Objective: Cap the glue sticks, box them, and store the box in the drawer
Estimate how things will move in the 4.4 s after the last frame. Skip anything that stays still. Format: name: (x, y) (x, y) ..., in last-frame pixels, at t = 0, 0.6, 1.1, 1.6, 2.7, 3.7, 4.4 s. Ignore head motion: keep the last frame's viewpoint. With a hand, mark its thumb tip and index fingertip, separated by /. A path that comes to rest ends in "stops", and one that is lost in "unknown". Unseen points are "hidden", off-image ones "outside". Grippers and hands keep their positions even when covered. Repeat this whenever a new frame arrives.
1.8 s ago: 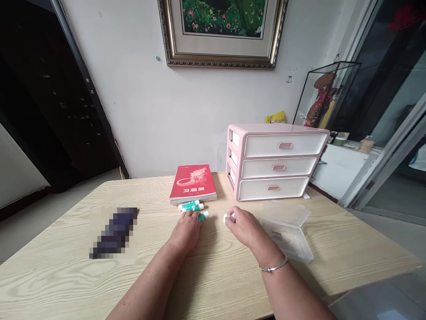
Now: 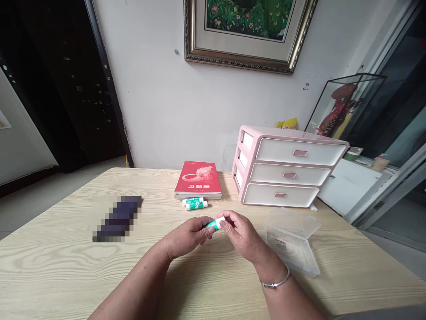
green and white glue stick: (212, 226) (211, 223) (212, 223) hidden (207, 232) (192, 227) (211, 227)
white glue stick cap: (221, 221) (220, 219) (220, 219) (218, 226) (214, 230) (193, 217) (212, 212)
left hand: (216, 228)/(213, 237) (215, 226)/(215, 230) (216, 228)/(217, 225) unknown
right hand: (222, 221)/(218, 221) (221, 221)/(217, 214) (225, 213)/(219, 217) (223, 221)/(216, 221) (224, 219)/(213, 224) (221, 218)/(210, 226) (209, 229)/(211, 217)

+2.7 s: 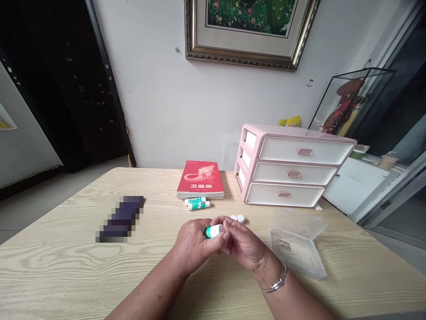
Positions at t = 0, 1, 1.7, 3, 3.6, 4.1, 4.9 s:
green and white glue stick: (209, 233) (195, 228) (214, 228) (291, 245) stops
green and white glue stick: (199, 205) (199, 205) (199, 205) (199, 205) (201, 213) (204, 212) (213, 224)
white glue stick cap: (216, 231) (195, 217) (214, 212) (280, 238) stops
white glue stick cap: (234, 218) (234, 218) (234, 218) (234, 218) (227, 209) (222, 202) (220, 222)
left hand: (225, 234)/(215, 242) (197, 209)/(199, 233) (204, 205)/(225, 226) (193, 211)/(196, 201) (199, 215)/(202, 208) (207, 214)/(208, 207) (217, 227)/(221, 228)
right hand: (226, 220)/(215, 224) (223, 219)/(213, 227) (212, 230)/(213, 218) (288, 233)/(282, 231) (237, 226)/(227, 222) (223, 205)/(221, 196) (223, 222)/(219, 213)

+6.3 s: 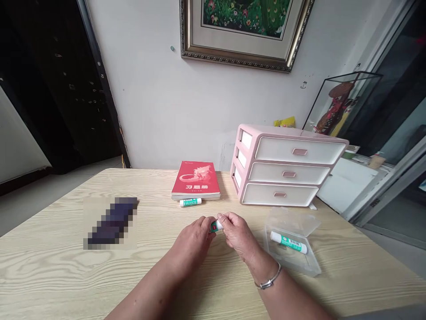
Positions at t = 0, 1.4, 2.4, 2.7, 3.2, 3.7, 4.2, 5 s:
green and white glue stick: (213, 228) (215, 227) (288, 253) (294, 261) stops
green and white glue stick: (191, 202) (191, 202) (191, 202) (191, 202) (191, 206) (194, 214) (203, 215) (203, 224)
white glue stick cap: hidden (212, 217) (276, 247) (276, 250) (277, 255) stops
white glue stick cap: (237, 221) (237, 221) (237, 221) (237, 221) (224, 217) (211, 213) (220, 207) (212, 219)
left hand: (211, 233)/(217, 224) (213, 222)/(227, 220) (205, 214)/(206, 223) (191, 215)/(195, 203) (191, 214)/(192, 203) (192, 216)/(195, 211) (207, 218)/(208, 218) (208, 227)/(207, 232)

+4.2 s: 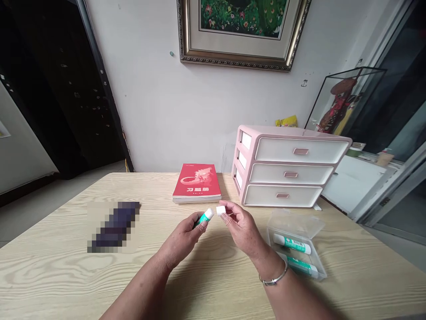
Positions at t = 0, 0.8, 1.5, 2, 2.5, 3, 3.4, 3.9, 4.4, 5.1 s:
green and white glue stick: (203, 219) (203, 227) (205, 228) (204, 228) (208, 228) (208, 227) (188, 222) (187, 226) (209, 226) (298, 249)
white glue stick cap: (221, 210) (213, 222) (214, 223) (214, 223) (216, 226) (216, 224) (215, 222) (213, 218) (211, 215) (283, 241)
left hand: (208, 221)/(209, 221) (209, 231)/(208, 235) (208, 232)/(211, 229) (208, 233)/(209, 231) (207, 235)/(212, 226) (207, 236)/(211, 226) (201, 213)/(196, 229) (190, 211)/(189, 226) (204, 215)/(215, 216) (212, 226)/(214, 228)
right hand: (222, 213)/(219, 203) (216, 224)/(210, 213) (214, 218)/(212, 222) (213, 221)/(211, 221) (216, 215)/(222, 235) (215, 216)/(216, 223) (220, 212)/(217, 215) (222, 212)/(216, 216) (206, 226)/(205, 216) (296, 251)/(284, 240)

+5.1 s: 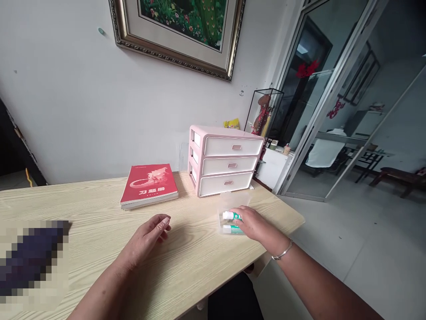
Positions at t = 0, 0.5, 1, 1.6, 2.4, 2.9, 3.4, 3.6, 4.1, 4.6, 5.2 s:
green and white glue stick: (235, 216) (235, 216) (235, 216) (235, 216) (235, 216) (235, 216) (231, 216) (231, 217) (210, 221) (211, 221) (224, 177)
green and white glue stick: (235, 229) (235, 229) (235, 229) (235, 229) (235, 229) (235, 229) (233, 229) (233, 229) (215, 231) (215, 231) (232, 184)
green and white glue stick: (236, 217) (237, 223) (240, 223) (240, 223) (240, 223) (240, 223) (236, 223) (235, 223) (216, 225) (217, 225) (234, 179)
clear plastic box with hinged lid: (235, 220) (235, 220) (239, 221) (236, 222) (237, 222) (237, 221) (236, 222) (236, 223) (217, 225) (218, 225) (238, 176)
white drawer with pink handle: (228, 183) (228, 183) (228, 183) (228, 183) (228, 183) (228, 183) (228, 183) (228, 183) (228, 183) (232, 190) (241, 202)
left hand: (168, 219)/(171, 221) (169, 224)/(164, 235) (167, 224)/(162, 227) (223, 233)/(229, 214) (228, 233)/(229, 219) (226, 231)/(229, 220) (225, 234)/(227, 215) (227, 237)/(226, 212) (206, 238)/(205, 216) (206, 239)/(207, 217) (231, 186)/(223, 169)
right hand: (236, 220)/(228, 214) (238, 217)/(233, 215) (242, 210)/(241, 194) (246, 232)/(238, 221) (246, 233)/(239, 221) (246, 231)/(237, 221) (244, 227)/(236, 222) (241, 206)/(236, 203) (229, 178)/(224, 185) (230, 185)/(229, 190) (239, 198)/(238, 202)

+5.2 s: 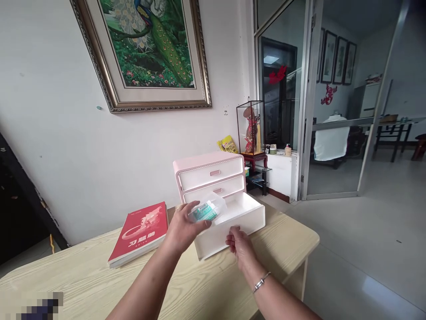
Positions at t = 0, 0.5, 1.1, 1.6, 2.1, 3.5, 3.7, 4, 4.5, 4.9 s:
clear plastic box with hinged lid: (207, 210) (225, 212) (220, 215) (220, 215) hidden hidden hidden hidden hidden hidden
white drawer with pink handle: (234, 231) (235, 231) (234, 230) (228, 222) (219, 210) stops
left hand: (207, 221)/(199, 203) (221, 222)/(216, 210) (212, 217)/(212, 211) (158, 265)/(159, 261) (159, 274)/(166, 271) (158, 276)/(165, 271) (149, 271)/(153, 253) (87, 261)/(86, 220) (34, 281)/(16, 222) (45, 273)/(27, 219)
right hand: (230, 227)/(231, 232) (232, 228)/(232, 233) (232, 226)/(231, 232) (223, 215)/(225, 222) (215, 205)/(216, 211) (211, 219)/(213, 220) (186, 249)/(187, 233) (143, 236)/(146, 201) (137, 220)/(146, 186) (137, 222)/(148, 185)

